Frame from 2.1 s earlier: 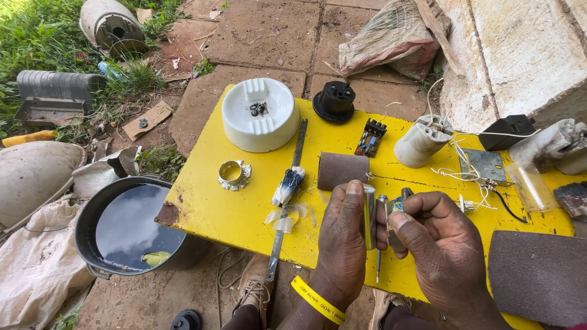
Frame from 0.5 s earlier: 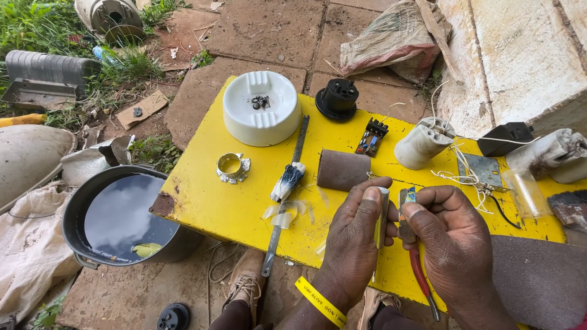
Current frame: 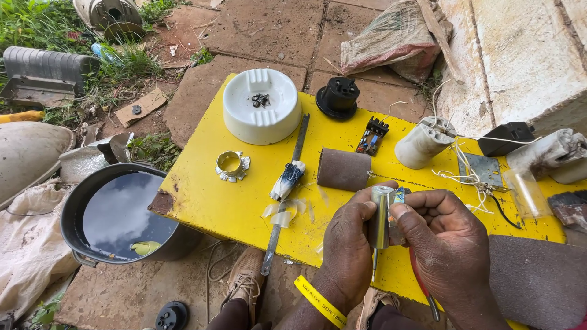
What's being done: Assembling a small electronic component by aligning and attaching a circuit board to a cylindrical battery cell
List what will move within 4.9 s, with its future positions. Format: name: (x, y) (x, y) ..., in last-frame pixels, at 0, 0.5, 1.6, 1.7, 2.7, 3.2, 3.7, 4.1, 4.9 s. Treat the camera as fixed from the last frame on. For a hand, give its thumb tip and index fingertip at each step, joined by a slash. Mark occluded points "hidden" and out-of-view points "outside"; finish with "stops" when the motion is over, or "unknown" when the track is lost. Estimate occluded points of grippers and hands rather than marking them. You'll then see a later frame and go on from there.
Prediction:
small blue and silver circuit board: (397, 201) (395, 201) (421, 201) (428, 198) (395, 214) stops
left hand: (366, 207)/(397, 186) (372, 207)/(399, 196) (373, 204)/(401, 197) (374, 207)/(392, 198) (393, 227)/(397, 177) (396, 228)/(407, 184) (398, 231)/(409, 186) (397, 227)/(411, 190) (399, 228)/(412, 195)
right hand: (399, 207)/(405, 204) (395, 209)/(403, 206) (425, 206)/(430, 204) (432, 203)/(438, 200) (412, 216)/(411, 209) (411, 218)/(418, 209) stops

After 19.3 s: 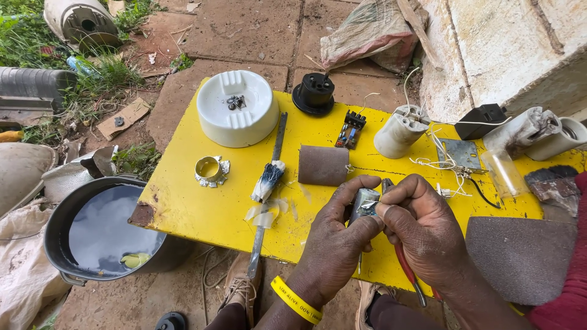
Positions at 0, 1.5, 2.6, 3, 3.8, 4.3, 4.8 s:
small blue and silver circuit board: (369, 209) (375, 209) (373, 210) (372, 211) (389, 198) (374, 211) (373, 211)
right hand: (384, 209)/(390, 203) (390, 210)/(398, 205) (387, 212)/(395, 205) (386, 212)/(394, 207) (407, 197)/(411, 191) (390, 210)/(395, 204) (387, 212)/(394, 206)

